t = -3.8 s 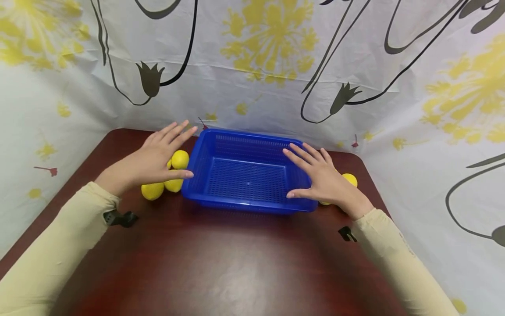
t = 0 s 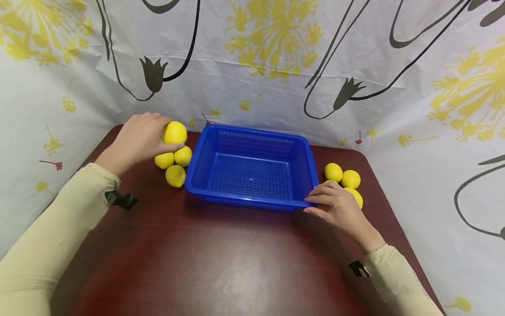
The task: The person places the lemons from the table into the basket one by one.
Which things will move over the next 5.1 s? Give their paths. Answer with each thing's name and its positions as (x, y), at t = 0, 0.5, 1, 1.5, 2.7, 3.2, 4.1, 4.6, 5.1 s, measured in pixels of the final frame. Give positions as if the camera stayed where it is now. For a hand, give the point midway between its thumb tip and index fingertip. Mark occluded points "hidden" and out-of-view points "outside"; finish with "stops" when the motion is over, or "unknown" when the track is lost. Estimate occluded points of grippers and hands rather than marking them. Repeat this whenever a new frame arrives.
yellow lemon: (174, 135) (210, 126) (241, 121) (266, 127) (288, 151) (286, 156) (285, 162) stops
left hand: (182, 137) (216, 129) (247, 126) (273, 131) (292, 156) (292, 156) (291, 164) stops

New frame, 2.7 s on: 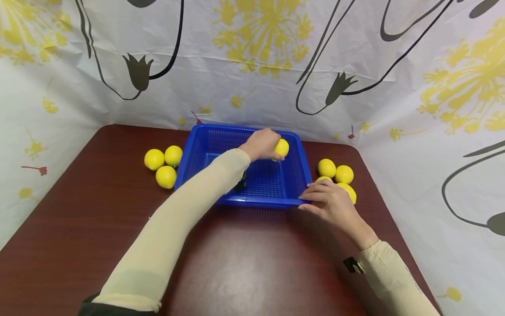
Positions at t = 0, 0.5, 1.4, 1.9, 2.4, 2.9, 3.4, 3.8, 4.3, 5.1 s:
yellow lemon: (280, 149) (279, 153) (277, 160) stops
left hand: (285, 154) (285, 153) (284, 161) (284, 163) (285, 160) (281, 148) (267, 138) (241, 128) (205, 123) (174, 145)

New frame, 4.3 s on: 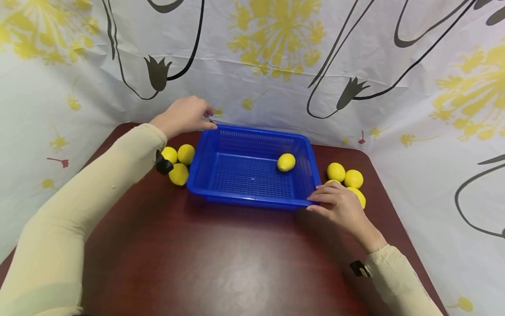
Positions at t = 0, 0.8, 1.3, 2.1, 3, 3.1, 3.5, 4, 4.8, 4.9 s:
yellow lemon: (178, 175) (178, 175) (178, 175) (179, 175) (181, 175) (181, 176) (182, 175) (182, 175) (177, 153) (177, 149)
left hand: (218, 123) (189, 143) (185, 164) (184, 174) (185, 176) (185, 176) (185, 178) (184, 178) (180, 157) (179, 153)

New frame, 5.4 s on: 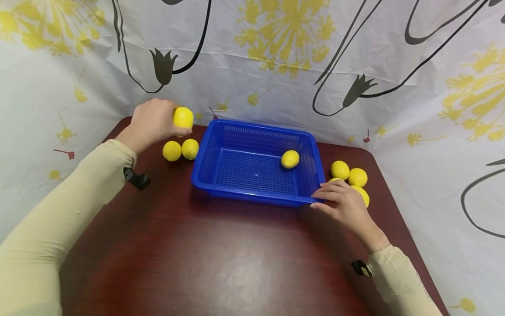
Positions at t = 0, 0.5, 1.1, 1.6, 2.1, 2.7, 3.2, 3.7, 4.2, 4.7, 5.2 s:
yellow lemon: (183, 119) (197, 116) (232, 110) (257, 112) (276, 125) (281, 144) (280, 149) (279, 153) (278, 156) (276, 156) (272, 156)
left hand: (188, 126) (203, 121) (238, 116) (263, 116) (282, 127) (286, 140) (285, 146) (286, 152) stops

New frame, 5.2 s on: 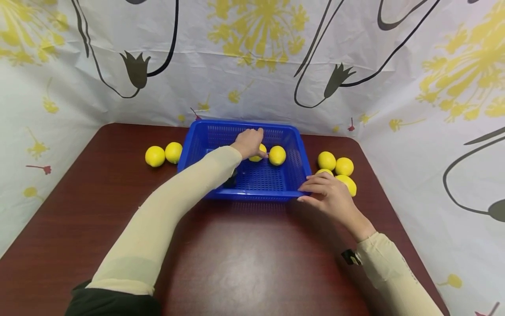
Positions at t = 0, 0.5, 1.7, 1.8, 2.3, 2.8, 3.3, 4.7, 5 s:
left hand: (269, 148) (266, 133) (217, 120) (210, 119) (184, 117) (164, 127) (160, 144) (159, 160) (159, 160)

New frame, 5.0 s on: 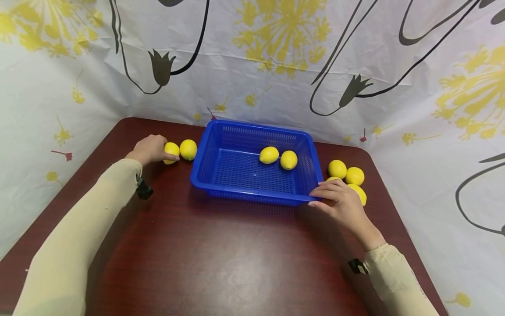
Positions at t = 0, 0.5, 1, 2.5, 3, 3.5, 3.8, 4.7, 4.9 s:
yellow lemon: (170, 153) (168, 152) (167, 141) (193, 121) (203, 119) (219, 120) (227, 122) (239, 127) (242, 128)
left hand: (176, 156) (173, 155) (172, 145) (197, 124) (207, 123) (223, 123) (231, 125) (243, 129) (245, 131)

